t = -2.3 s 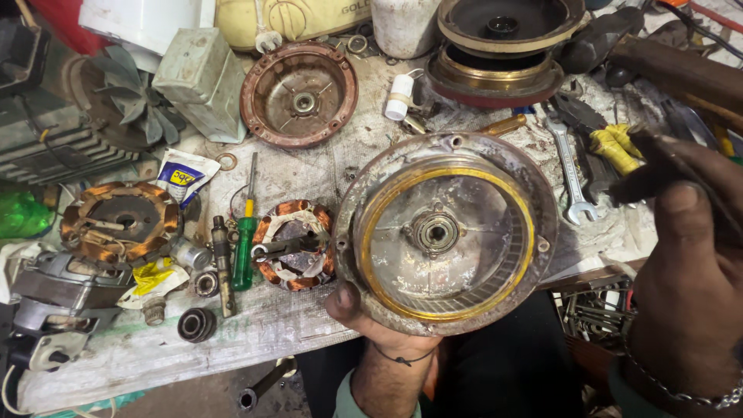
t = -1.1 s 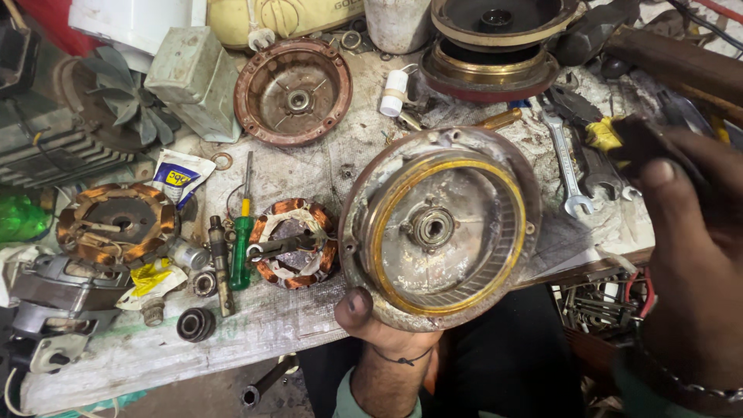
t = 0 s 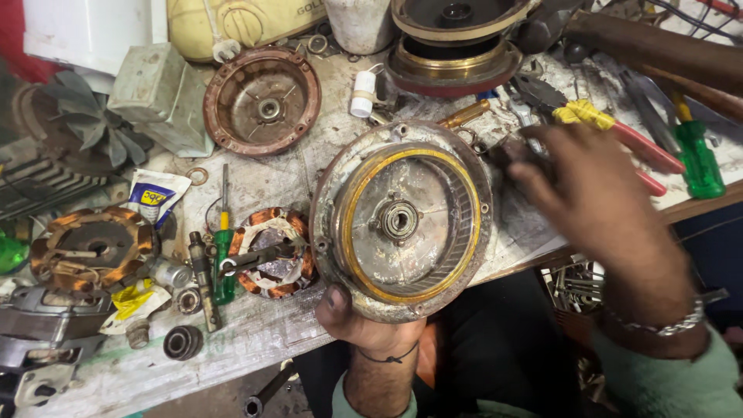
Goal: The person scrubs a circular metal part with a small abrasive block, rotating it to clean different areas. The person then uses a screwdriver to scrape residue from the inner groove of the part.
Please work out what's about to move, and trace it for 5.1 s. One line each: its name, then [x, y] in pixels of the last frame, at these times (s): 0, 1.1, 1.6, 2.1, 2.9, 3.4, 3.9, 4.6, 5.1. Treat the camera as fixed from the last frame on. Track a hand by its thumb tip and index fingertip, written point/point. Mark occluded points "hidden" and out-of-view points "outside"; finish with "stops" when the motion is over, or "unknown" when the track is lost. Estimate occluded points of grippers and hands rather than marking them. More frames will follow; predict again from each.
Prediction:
round metal housing with brass ring: [403, 221] [414, 212] [440, 229] [430, 208] [425, 211] [427, 212] [429, 212] [426, 245] [425, 240]
amber-handled screwdriver: [461, 116] [461, 116] [461, 116] [461, 116] [445, 125] [498, 128] hidden hidden hidden
large green-handled screwdriver: [694, 149] outside [720, 127] hidden hidden hidden hidden hidden hidden
left hand: [343, 293]/[372, 223] [375, 221]/[375, 165] [438, 263]/[402, 196] [380, 215]/[365, 176] [375, 222]/[362, 181] [397, 207]/[366, 171] [388, 210]/[350, 172] [466, 299]/[405, 186] [478, 281]/[406, 191]
right hand: [524, 169]/[540, 136] [690, 148]/[707, 125] [648, 140]/[662, 116] [528, 188]/[520, 152] [503, 128]/[470, 95] [525, 160]/[534, 121] [516, 190]/[507, 157] [502, 257]/[490, 218] [519, 268]/[498, 227]

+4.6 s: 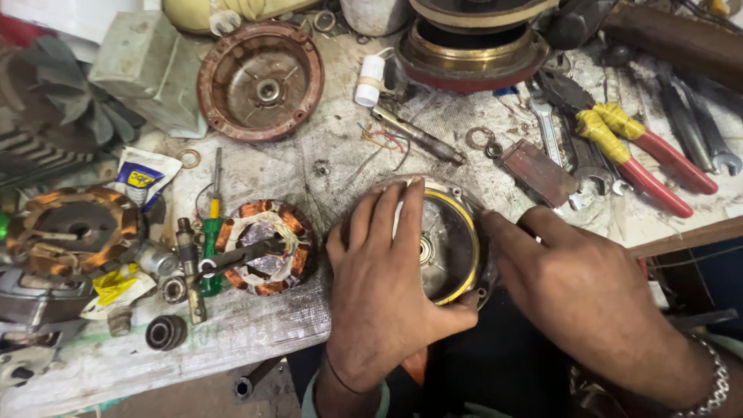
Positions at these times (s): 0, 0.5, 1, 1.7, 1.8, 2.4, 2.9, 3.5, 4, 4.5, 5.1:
round metal housing with brass ring: [427, 246] [427, 240] [426, 237] [428, 239] [428, 237] [439, 228] [454, 243] [434, 226] [432, 227] [425, 229] [422, 235]
slim green-handled screwdriver: [212, 235] [212, 235] [212, 235] [212, 235] [212, 235] [212, 235] [212, 235] [281, 130] [544, 178] [515, 232] [525, 251]
left hand: [465, 305]/[410, 182] [478, 287]/[410, 187] [471, 284]/[411, 181] [474, 283]/[413, 189] [478, 281]/[414, 186] [489, 272]/[423, 179] [494, 269]/[436, 199] [483, 264]/[418, 174] [480, 260]/[414, 168] [479, 271]/[411, 188] [473, 273]/[409, 194]
right hand: [506, 263]/[497, 221] [523, 277]/[505, 231] [510, 264]/[493, 210] [504, 254]/[497, 222] [501, 246]/[500, 216] [505, 146]/[490, 110] [262, 185]/[235, 185] [308, 114]/[303, 80] [560, 146]/[569, 122] [561, 298]/[534, 231] [571, 301]/[518, 249]

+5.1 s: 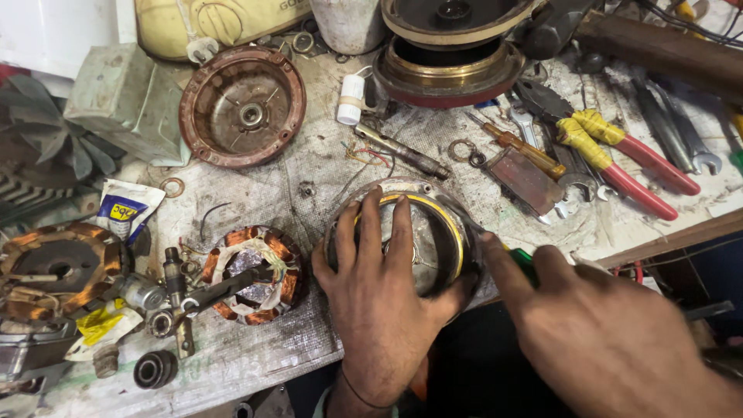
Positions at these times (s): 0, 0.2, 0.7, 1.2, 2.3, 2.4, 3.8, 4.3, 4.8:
slim green-handled screwdriver: [518, 257] [538, 259] [531, 259] [534, 264] [540, 276] [538, 277] [515, 245] [505, 239] [510, 240]
left hand: [468, 283]/[399, 207] [473, 282]/[401, 206] [465, 294]/[399, 205] [466, 291]/[402, 204] [480, 284]/[384, 206] [481, 276]/[383, 201] [472, 289]/[397, 195] [469, 285]/[396, 188] [443, 303]/[408, 189]
right hand: [567, 304]/[512, 254] [566, 314]/[511, 241] [558, 307]/[500, 237] [557, 307]/[500, 233] [561, 319]/[517, 252] [558, 318]/[519, 253] [554, 301]/[502, 231] [543, 279]/[489, 225] [560, 284]/[498, 220]

